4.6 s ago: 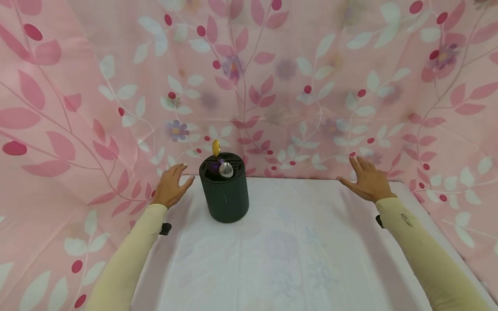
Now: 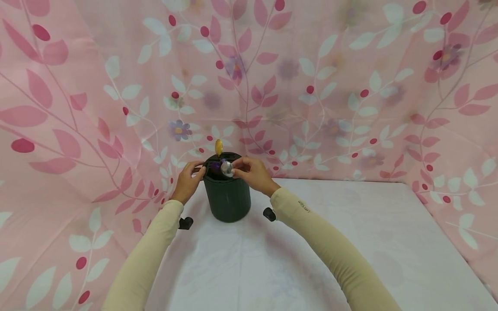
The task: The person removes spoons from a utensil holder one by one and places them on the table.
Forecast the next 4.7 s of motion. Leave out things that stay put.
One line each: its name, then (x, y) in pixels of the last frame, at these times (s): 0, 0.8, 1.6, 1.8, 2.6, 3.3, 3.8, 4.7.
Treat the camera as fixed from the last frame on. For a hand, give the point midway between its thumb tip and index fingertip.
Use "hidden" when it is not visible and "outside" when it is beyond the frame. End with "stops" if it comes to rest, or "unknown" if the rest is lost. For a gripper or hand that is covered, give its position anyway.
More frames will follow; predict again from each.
silver spoon with black handle: (227, 169) (229, 158) (240, 145) (247, 141) (267, 162) (267, 185) (268, 197) (267, 220)
right hand: (230, 170) (232, 151) (247, 125) (253, 119) (271, 136) (275, 159) (276, 172) (273, 195)

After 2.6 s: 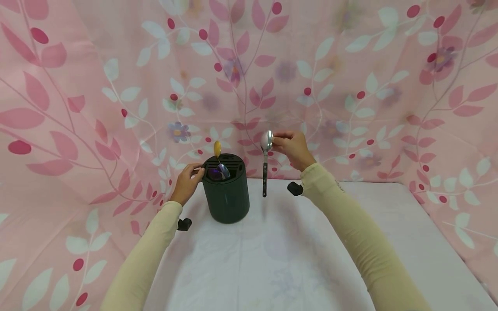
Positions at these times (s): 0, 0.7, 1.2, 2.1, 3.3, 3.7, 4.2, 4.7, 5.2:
silver spoon with black handle: (265, 162) (265, 186) (267, 198) (265, 220) (267, 227) stops
right hand: (269, 137) (273, 160) (274, 173) (272, 196) (274, 203) (278, 204) (280, 196) (262, 174) (237, 166)

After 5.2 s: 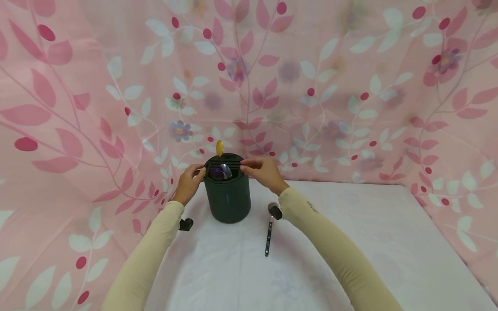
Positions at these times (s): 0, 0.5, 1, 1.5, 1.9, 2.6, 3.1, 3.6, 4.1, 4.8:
iridescent purple spoon with ornate handle: (226, 171) (226, 171) (225, 170) (226, 170) (227, 168) (229, 162) (232, 153) (237, 149) (246, 145) (261, 150)
right hand: (239, 166) (233, 167) (228, 170) (228, 170) (230, 167) (232, 157) (236, 146) (243, 130) (252, 127) (268, 131)

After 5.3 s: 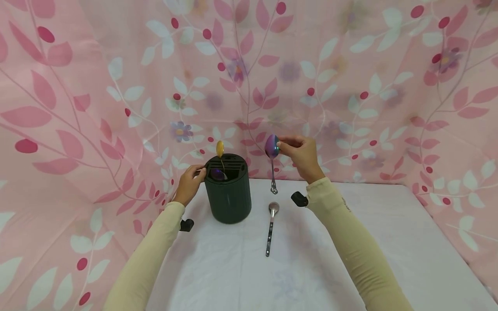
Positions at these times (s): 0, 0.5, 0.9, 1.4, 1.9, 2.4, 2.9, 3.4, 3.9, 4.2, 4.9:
iridescent purple spoon with ornate handle: (272, 163) (278, 178) (278, 188) (284, 201) (281, 214) (281, 222) (283, 226) (283, 227) (287, 228) (284, 233) (284, 233)
right hand: (277, 140) (286, 152) (291, 162) (294, 177) (290, 189) (291, 195) (291, 200) (293, 203) (296, 204) (296, 194) (266, 165)

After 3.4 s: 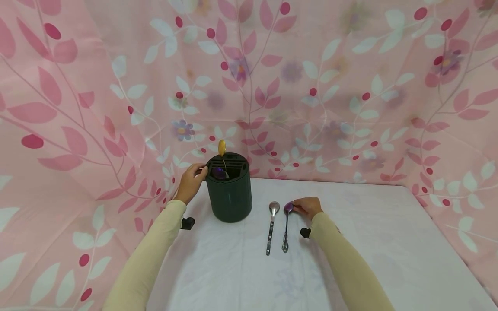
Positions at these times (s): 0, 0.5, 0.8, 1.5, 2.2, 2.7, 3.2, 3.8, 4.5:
gold spoon: (223, 156) (223, 156) (223, 156) (223, 156) (223, 156) (224, 157) (224, 158) (225, 154) (233, 141)
right hand: (293, 202) (297, 203) (297, 193) (267, 164) (238, 150) (224, 145) (222, 146) (225, 141) (238, 117)

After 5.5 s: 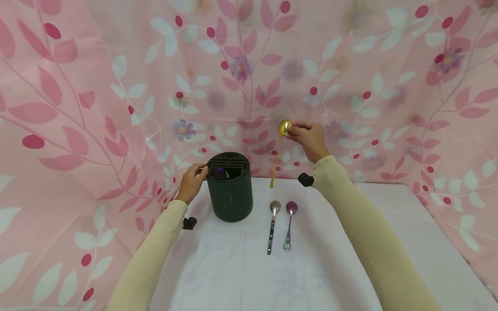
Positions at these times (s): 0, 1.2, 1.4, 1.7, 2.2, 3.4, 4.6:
gold spoon: (279, 154) (305, 204) (306, 210) (306, 214) (305, 222) (304, 226) (303, 241)
right hand: (287, 126) (311, 179) (312, 187) (311, 191) (310, 198) (311, 206) (262, 169)

